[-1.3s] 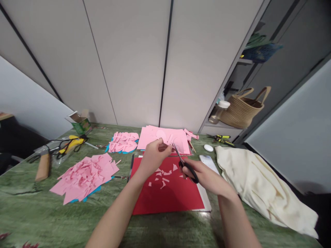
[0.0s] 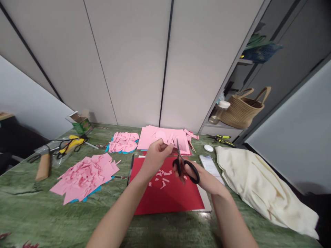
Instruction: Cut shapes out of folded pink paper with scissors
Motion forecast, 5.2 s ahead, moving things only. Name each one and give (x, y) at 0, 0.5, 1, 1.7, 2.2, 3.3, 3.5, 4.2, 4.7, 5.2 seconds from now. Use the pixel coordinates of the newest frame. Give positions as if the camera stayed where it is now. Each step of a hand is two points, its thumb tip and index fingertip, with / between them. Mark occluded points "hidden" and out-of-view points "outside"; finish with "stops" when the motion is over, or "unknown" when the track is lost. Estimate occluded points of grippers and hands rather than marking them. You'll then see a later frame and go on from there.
folded pink paper piece: (167, 140) (165, 140) (164, 140) (174, 146) stops
left hand: (174, 144)/(171, 148) (173, 142)/(170, 149) (173, 143)/(172, 149) (168, 145)/(169, 137) (172, 146)/(173, 145) (170, 145)/(171, 144) (169, 144)/(169, 144) (167, 144)/(170, 143) (168, 143)/(172, 141) (169, 144)/(174, 142)
right hand: (184, 165)/(177, 171) (179, 165)/(172, 171) (176, 164)/(171, 171) (182, 172)/(186, 173) (181, 173)/(187, 176) (180, 169)/(182, 173) (179, 169)/(181, 173) (179, 169)/(181, 173) (178, 169)/(180, 172) (179, 168)/(178, 172)

